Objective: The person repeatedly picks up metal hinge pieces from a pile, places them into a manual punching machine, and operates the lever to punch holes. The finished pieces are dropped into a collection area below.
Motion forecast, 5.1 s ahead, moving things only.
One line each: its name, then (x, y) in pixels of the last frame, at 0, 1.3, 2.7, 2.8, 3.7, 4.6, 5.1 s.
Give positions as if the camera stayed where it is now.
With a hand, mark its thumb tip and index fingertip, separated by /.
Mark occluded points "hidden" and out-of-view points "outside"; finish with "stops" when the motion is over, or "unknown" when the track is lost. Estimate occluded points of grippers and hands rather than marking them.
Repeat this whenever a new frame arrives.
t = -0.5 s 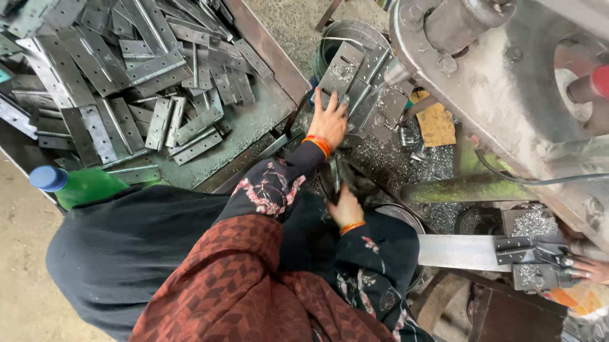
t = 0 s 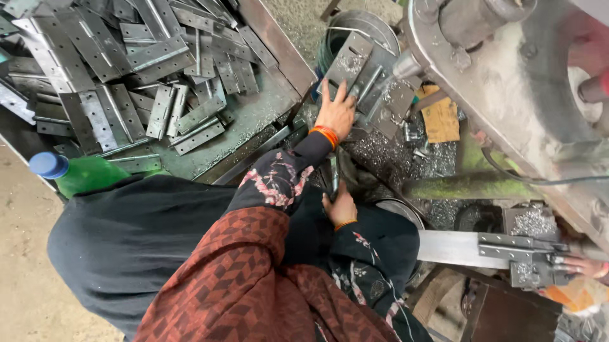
metal machine lever: (333, 176) (329, 182) (341, 189) (341, 189) (331, 181) (338, 172) (338, 177)
steel hinge: (365, 89) (372, 75) (361, 128) (377, 119) (356, 105) (360, 93) (360, 92)
left hand: (349, 117)/(349, 107) (358, 100)/(358, 88) (345, 112)/(344, 108) (348, 104)/(347, 93) (336, 132)/(339, 119) (346, 117)/(346, 108) (345, 124)/(345, 113)
right hand: (321, 198)/(339, 181) (320, 199)/(338, 184) (382, 140)/(385, 137) (396, 135)/(402, 130) (320, 204)/(340, 184) (335, 189)/(350, 173) (330, 194)/(343, 178)

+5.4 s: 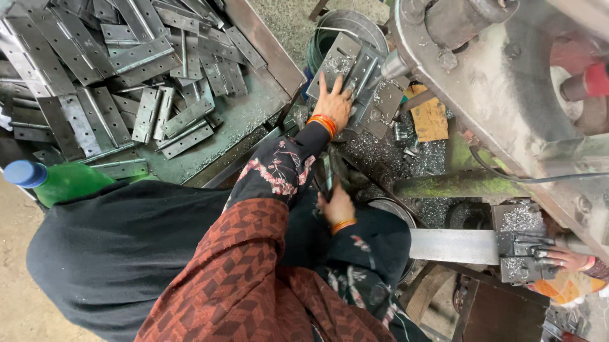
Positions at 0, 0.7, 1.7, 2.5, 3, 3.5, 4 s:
metal machine lever: (327, 176) (325, 177) (325, 161) (331, 170) (335, 171) (327, 179) (331, 174)
steel hinge: (363, 77) (370, 66) (365, 63) (365, 63) (365, 63) (365, 63) hidden
steel hinge: (188, 117) (188, 117) (176, 114) (267, 78) (350, 106) (358, 94) (366, 77)
left hand: (348, 109)/(347, 99) (354, 98)/(351, 88) (188, 123)/(187, 113) (275, 88)/(261, 71) (332, 133)/(339, 122) (342, 125)/(348, 110) (349, 110)/(344, 103)
right hand: (319, 193)/(337, 177) (317, 191)/(336, 175) (326, 183)/(340, 165) (325, 188)/(342, 170) (328, 191)/(344, 172) (316, 199)/(336, 182) (321, 196)/(340, 178)

